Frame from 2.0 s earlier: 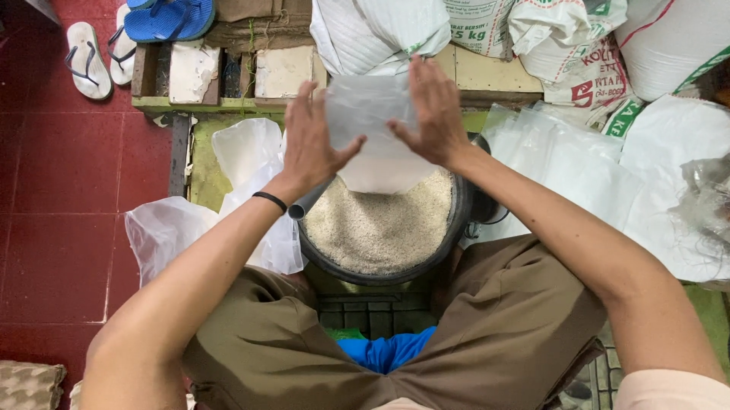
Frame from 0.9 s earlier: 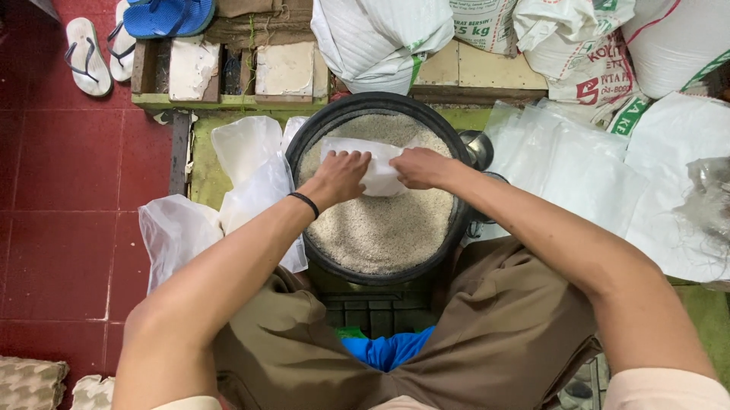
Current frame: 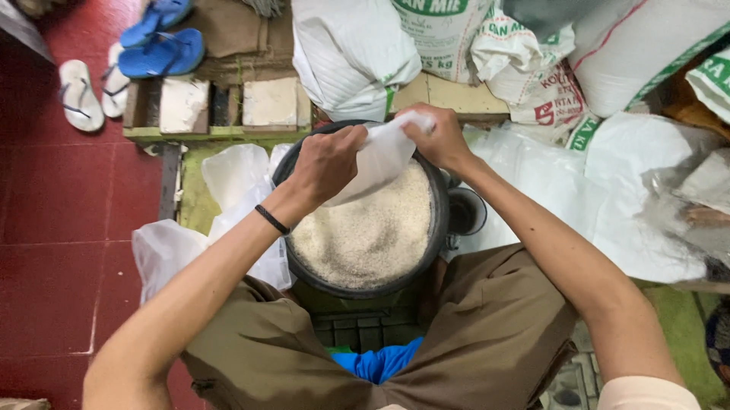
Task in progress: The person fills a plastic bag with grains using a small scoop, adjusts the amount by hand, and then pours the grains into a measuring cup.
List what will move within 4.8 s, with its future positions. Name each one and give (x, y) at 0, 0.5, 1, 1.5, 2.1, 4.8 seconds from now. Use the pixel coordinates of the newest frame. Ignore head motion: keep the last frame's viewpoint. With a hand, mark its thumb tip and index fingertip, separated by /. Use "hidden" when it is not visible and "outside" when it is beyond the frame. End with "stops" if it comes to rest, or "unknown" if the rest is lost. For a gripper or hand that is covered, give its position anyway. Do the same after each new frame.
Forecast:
clear plastic bag of rice: (376, 159) (363, 165) (359, 169) (341, 152) (295, 127) hidden
steel measuring cup: (444, 157) (444, 157) (444, 157) (444, 157) (444, 157) (443, 142)
left hand: (349, 144)/(360, 145) (341, 109)/(353, 124) (364, 148)/(373, 154) (326, 93)/(336, 117) (241, 68)/(265, 89) (183, 402)/(162, 380)
right hand: (403, 124)/(396, 118) (369, 100)/(348, 111) (353, 117)/(323, 137) (354, 116)/(314, 141) (349, 142)/(328, 180) (454, 144)/(450, 146)

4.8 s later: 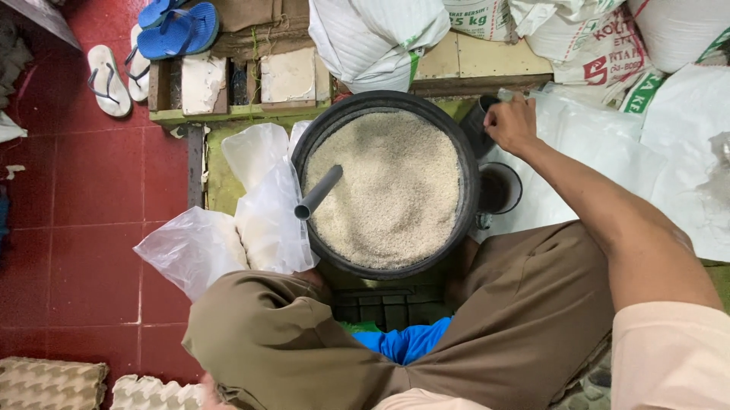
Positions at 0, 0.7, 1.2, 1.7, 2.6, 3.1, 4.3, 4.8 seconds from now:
steel measuring cup: (480, 123) (404, 97) (383, 91) (380, 116) (374, 128) (385, 103) (401, 148) (364, 112)
left hand: (216, 398)/(197, 374) (375, 225)/(353, 209) (375, 213)/(352, 197) (363, 210)/(342, 194) (357, 206)/(327, 200) (357, 207)/(329, 201) (354, 208)/(336, 200) (352, 208)/(339, 199)
right hand: (493, 125)/(489, 127) (401, 131)/(399, 132) (382, 115)/(380, 112) (371, 143)/(383, 144) (361, 142)/(376, 144) (390, 136)/(402, 134) (387, 165)/(396, 166) (370, 141)/(371, 138)

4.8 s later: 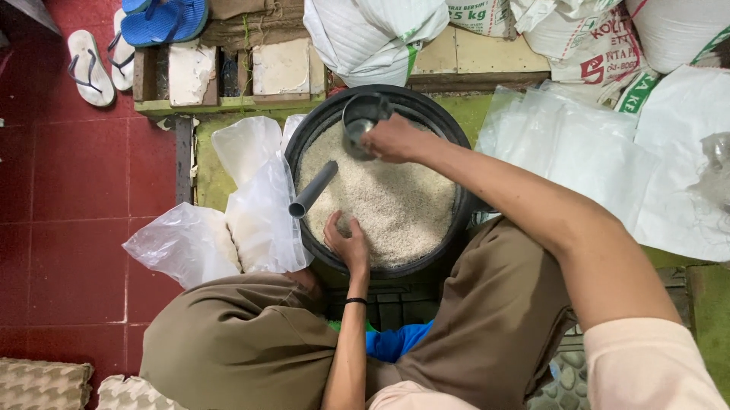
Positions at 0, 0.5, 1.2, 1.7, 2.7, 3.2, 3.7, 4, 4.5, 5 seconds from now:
steel measuring cup: (366, 124) (362, 129) (361, 131) (368, 156) (359, 139) stops
green and white enamel mug: (486, 193) (486, 193) (486, 193) (486, 193) (486, 193) (492, 195) (508, 192) (504, 143) (428, 177) (418, 188)
left hand: (352, 220)/(339, 211) (362, 224)/(350, 215) (344, 220)/(322, 208) (382, 223)/(363, 211) (357, 221)/(347, 213) (369, 221)/(365, 221) (351, 223)/(362, 229) (369, 221)/(367, 219) stops
right hand: (371, 153)/(372, 149) (374, 163)/(366, 151) (367, 165)/(362, 157) (382, 181)/(385, 181) (404, 127)/(405, 128) (504, 196)/(516, 196) (523, 173)/(523, 165) (518, 116)/(518, 108) (431, 170)/(413, 158) (430, 191)/(428, 144)

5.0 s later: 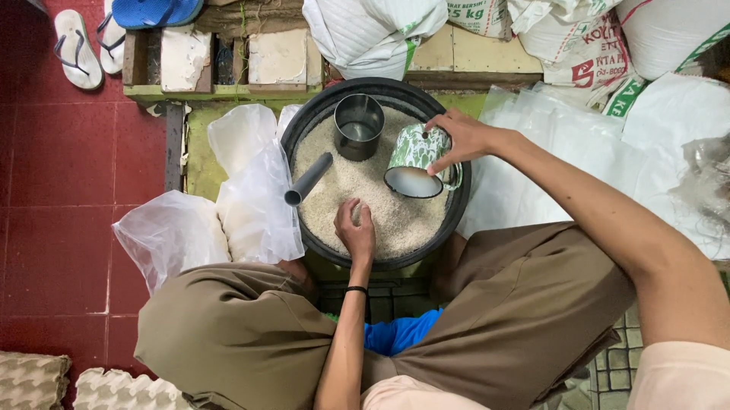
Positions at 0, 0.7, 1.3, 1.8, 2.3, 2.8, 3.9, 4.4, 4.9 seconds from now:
green and white enamel mug: (419, 161) (395, 159) (395, 159) (391, 177) (380, 190) (375, 198) (408, 168) (409, 155) (370, 186)
left hand: (367, 208)/(361, 202) (352, 203)/(346, 198) (335, 204)/(337, 199) (331, 205)/(337, 192) (341, 203)/(340, 189) (340, 199)/(338, 185) (337, 201)/(328, 194) (343, 198)/(331, 192) (338, 204)/(336, 191)
right hand: (426, 177)/(424, 132) (389, 177)/(425, 162) (387, 185)/(417, 181) (379, 210)/(398, 202) (365, 217)/(383, 215) (370, 214)/(400, 209) (388, 157)/(417, 156) (392, 170)/(414, 166) (348, 204)/(374, 193)

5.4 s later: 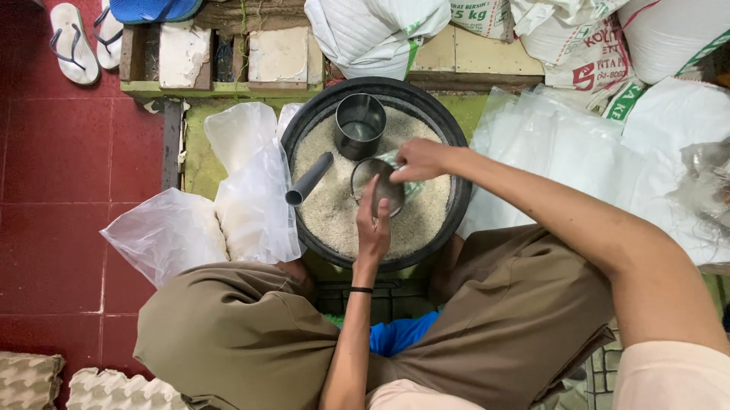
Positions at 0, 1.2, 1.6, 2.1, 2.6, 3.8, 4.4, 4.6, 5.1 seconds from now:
steel measuring cup: (359, 124) (359, 124) (359, 124) (359, 124) (359, 124) (359, 124) (352, 130) (352, 144) (364, 186)
green and white enamel mug: (386, 182) (421, 153) (382, 175) (377, 174) (393, 162) (389, 169) (391, 173) (399, 173) (422, 168)
left hand: (383, 199)/(376, 175) (346, 197)/(327, 190) (354, 195)/(344, 182) (364, 196)/(351, 182) (367, 195)/(369, 185) (341, 183)/(344, 180) (340, 146)/(330, 108) (346, 165)/(336, 124) (358, 209)/(356, 167)
right hand: (387, 181)/(416, 175) (410, 163)/(423, 159) (362, 194)/(379, 181) (360, 191)/(384, 180) (397, 160)/(415, 153) (405, 166)/(419, 167) (401, 170)/(423, 172) (408, 166)/(429, 167) (424, 158)/(447, 158)

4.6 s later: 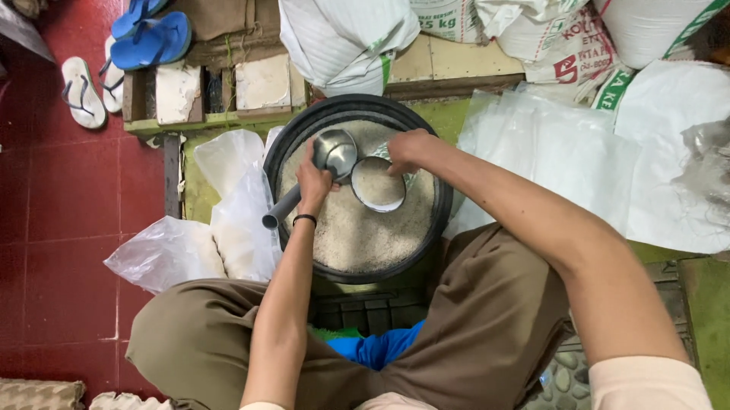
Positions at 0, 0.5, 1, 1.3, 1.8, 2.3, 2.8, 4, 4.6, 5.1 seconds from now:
steel measuring cup: (334, 155) (352, 195) (350, 202) (350, 202) (350, 202) (350, 202) (358, 198) stops
green and white enamel mug: (381, 179) (399, 171) (380, 182) (388, 188) (395, 202) (403, 199) (391, 183) (383, 186) stops
left hand: (326, 175)/(313, 138) (343, 216)/(338, 176) (312, 202)/(307, 191) (300, 220)/(289, 208) (328, 203)/(320, 186) (326, 209)/(320, 202) (336, 208)/(342, 179) (338, 198)/(344, 172) (342, 208)/(343, 175) (341, 210)/(344, 175)
right hand: (389, 171)/(409, 170) (400, 162)/(422, 159) (366, 169)/(396, 169) (368, 173)/(403, 175) (372, 192)/(402, 195) (378, 198)/(409, 194) (370, 190)/(409, 181) (359, 197)/(391, 184) (356, 202)/(381, 189) (350, 201)/(383, 188)

